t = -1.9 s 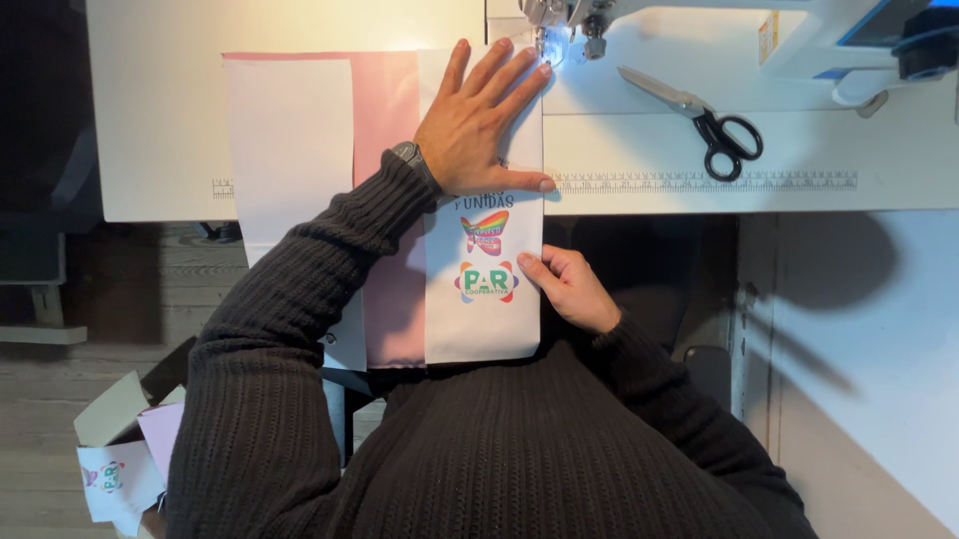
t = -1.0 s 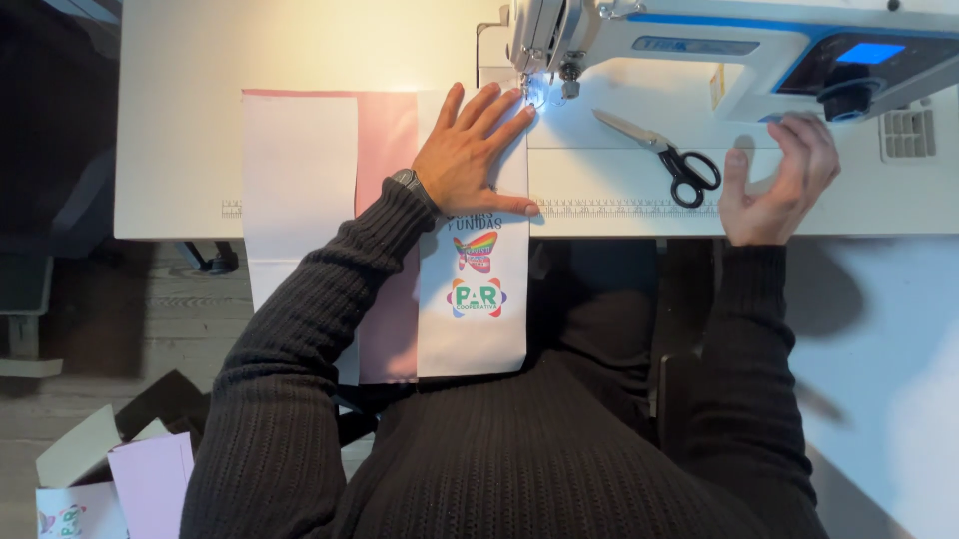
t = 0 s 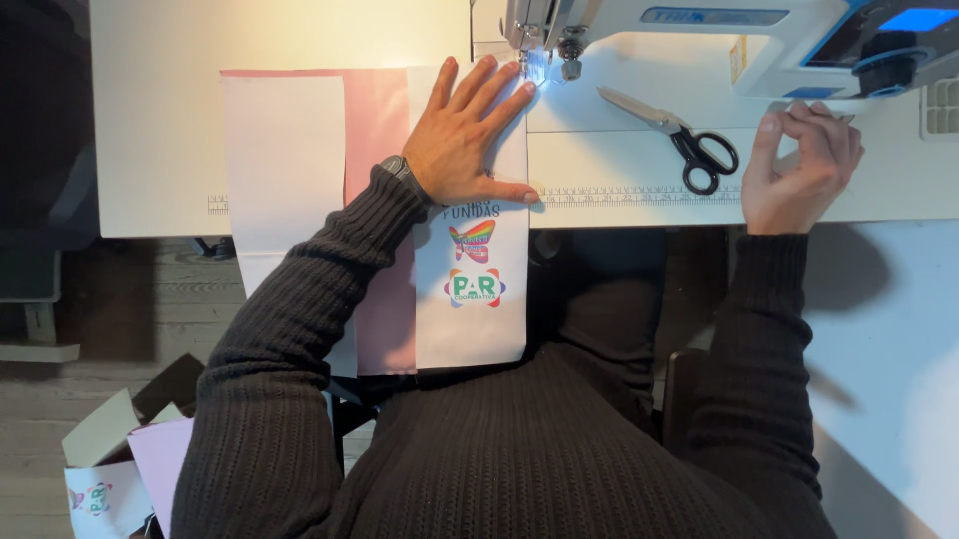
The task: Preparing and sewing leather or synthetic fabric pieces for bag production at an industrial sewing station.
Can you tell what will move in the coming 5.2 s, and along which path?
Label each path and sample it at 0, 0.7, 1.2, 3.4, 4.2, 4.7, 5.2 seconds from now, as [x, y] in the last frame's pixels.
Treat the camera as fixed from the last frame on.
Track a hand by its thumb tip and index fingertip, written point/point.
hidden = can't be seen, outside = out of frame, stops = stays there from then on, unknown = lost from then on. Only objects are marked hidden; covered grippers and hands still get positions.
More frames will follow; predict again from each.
pink, white and black printed bag piece: [379, 222] [383, 212] [385, 199] [385, 146] [393, 143] [387, 134] [391, 122]
left hand: [535, 197]/[527, 81] [537, 194]/[510, 72] [538, 179]/[510, 69] unknown
right hand: [775, 135]/[775, 133] [534, 275]/[545, 261] [517, 288]/[506, 286] [521, 263]/[512, 270] [530, 248]/[517, 258] [540, 237]/[523, 245] [539, 258]/[532, 216]

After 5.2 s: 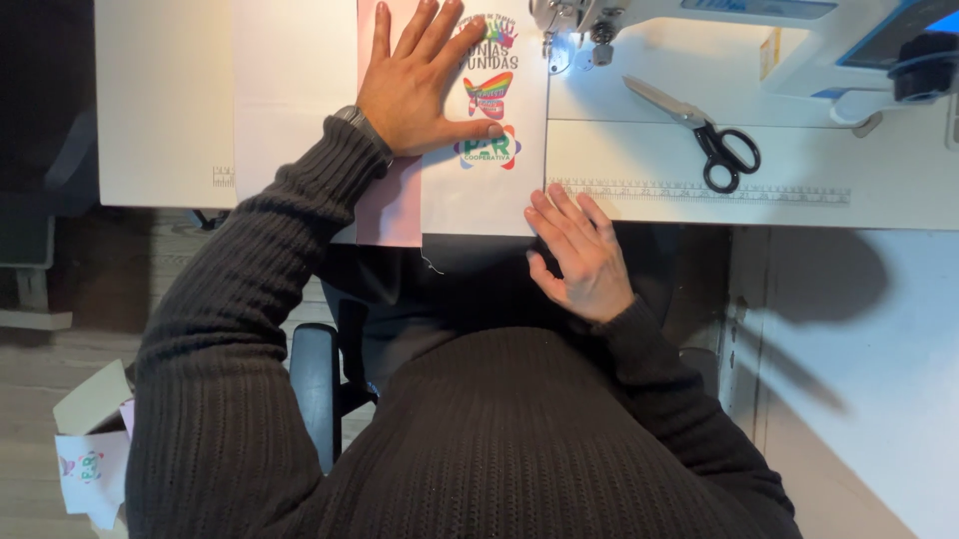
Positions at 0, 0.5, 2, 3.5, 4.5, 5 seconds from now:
pink, white and black printed bag piece: [390, 102] [386, 94] [384, 105] [382, 81] [382, 71] [383, 64]
left hand: [493, 130]/[472, 18] [492, 120]/[467, 10] [444, 183]/[437, 118] [441, 142]/[436, 76] [444, 117]/[439, 51] [444, 105]/[438, 39]
right hand: [537, 250]/[532, 206] [527, 249]/[531, 194] [509, 252]/[530, 167] [499, 229]/[531, 122] [500, 203]/[537, 99] [501, 191]/[540, 88]

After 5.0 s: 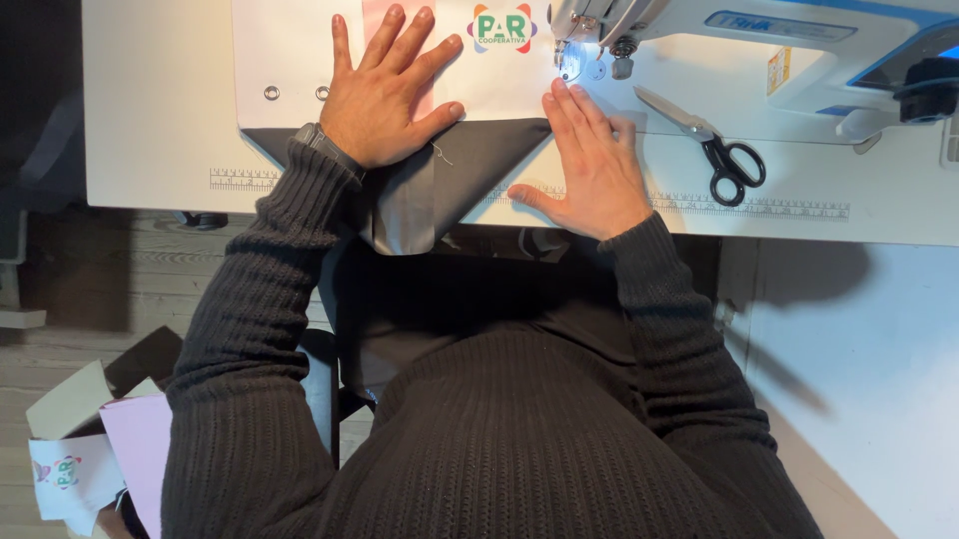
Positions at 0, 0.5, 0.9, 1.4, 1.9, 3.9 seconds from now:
pink, white and black printed bag piece: [396, 63] [395, 57] [396, 49] [398, 41] [399, 47] [398, 50]
left hand: [456, 107]/[452, 39] [457, 93]/[451, 23] [469, 100]/[450, 16] [469, 93]/[452, 5] [470, 92]/[452, 0] [477, 92]/[452, 3]
right hand: [511, 196]/[555, 93] [517, 183]/[551, 101] [527, 184]/[565, 97] [789, 150]/[849, 120] [794, 164]/[863, 129] outside

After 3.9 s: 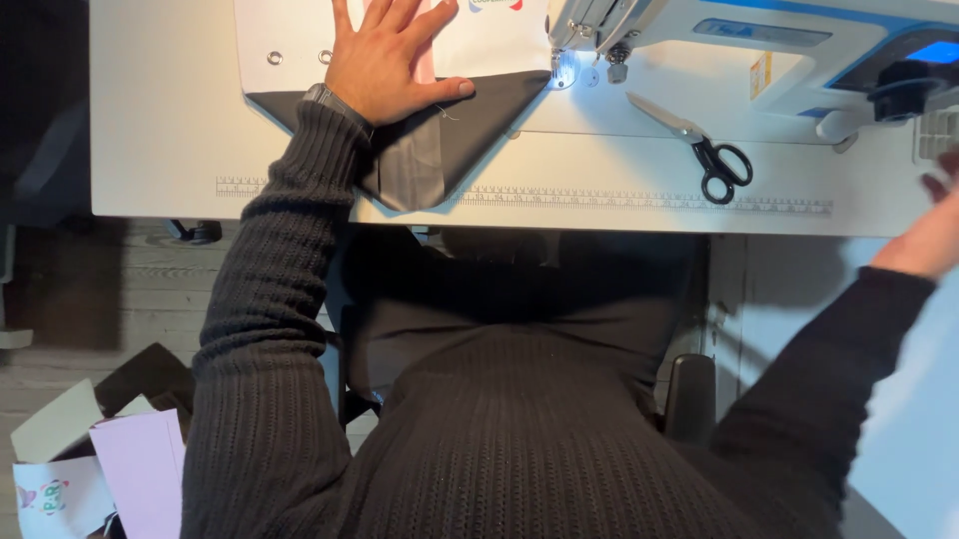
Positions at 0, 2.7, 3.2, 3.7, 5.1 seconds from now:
pink, white and black printed bag piece: [397, 45] [377, 56] [361, 61] [287, 72] [264, 95]
black-handled scissors: [700, 144] [700, 144] [700, 144] [700, 144] [493, 195]
left hand: [472, 87]/[449, 3] [453, 118]/[420, 46] [439, 123]/[406, 52] [379, 141]/[340, 67] [373, 177]/[327, 96]

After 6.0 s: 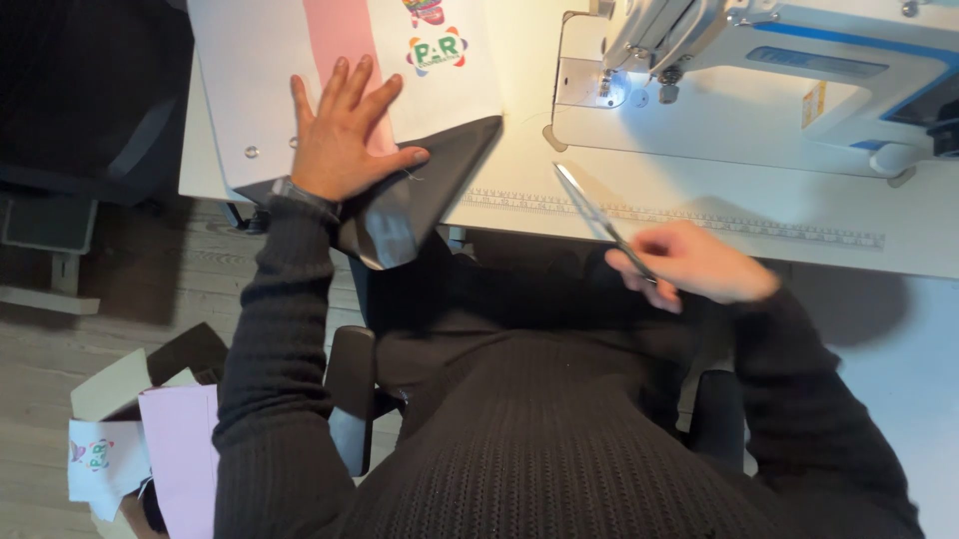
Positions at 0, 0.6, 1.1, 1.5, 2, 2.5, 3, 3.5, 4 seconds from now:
pink, white and black printed bag piece: [348, 82] [353, 54] [353, 54] [353, 54] [353, 54] [353, 54] [367, 111] [664, 491] outside
black-handled scissors: [614, 237] [739, 147] [781, 177] stops
left hand: [426, 156]/[395, 77] [600, 73]/[589, 57] [560, 106]/[554, 104] [550, 112]/[541, 109] [571, 121]/[565, 111] [511, 202]/[499, 187] [368, 242]/[364, 234] outside/[585, 510] outside
right hand: [616, 258]/[637, 284] [715, 175]/[737, 162] [622, 93]/[643, 82] [614, 106]/[613, 87] [579, 104]/[590, 53] [540, 48]/[588, 15] [496, 171]/[472, 130] [736, 360]/[729, 345] [863, 466]/[853, 451]

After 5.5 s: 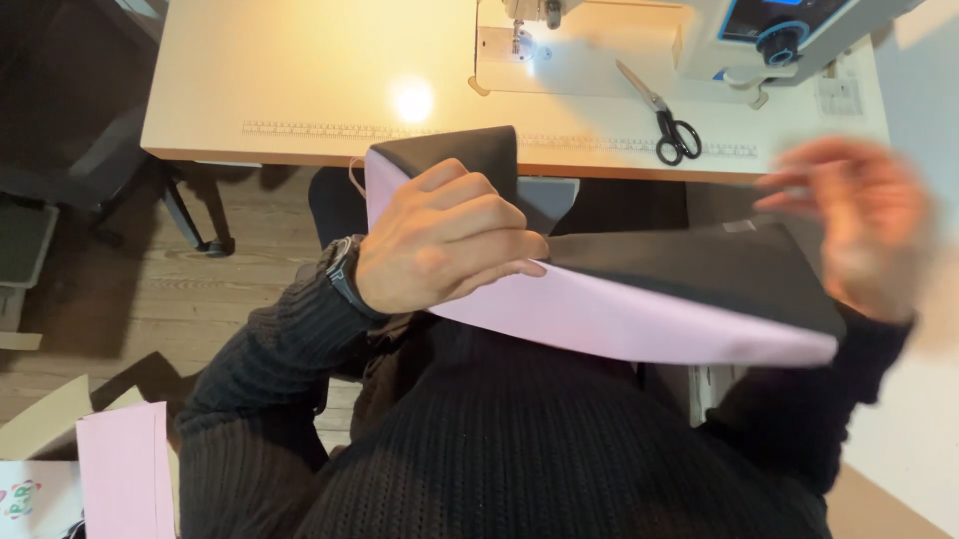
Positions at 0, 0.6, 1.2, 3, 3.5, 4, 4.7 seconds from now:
pink, white and black printed bag piece: [599, 277] [570, 265] [567, 249] [320, 146] [346, 130] [374, 148] [378, 151]
left hand: [539, 275]/[537, 251] [531, 253]/[515, 228] [417, 225]/[399, 207] unknown
right hand: [825, 162]/[805, 159] [685, 284]/[684, 231] [742, 226]/[735, 208] [444, 220]/[446, 220] [457, 201]/[455, 211] [468, 217]/[462, 221] [482, 190]/[472, 205]

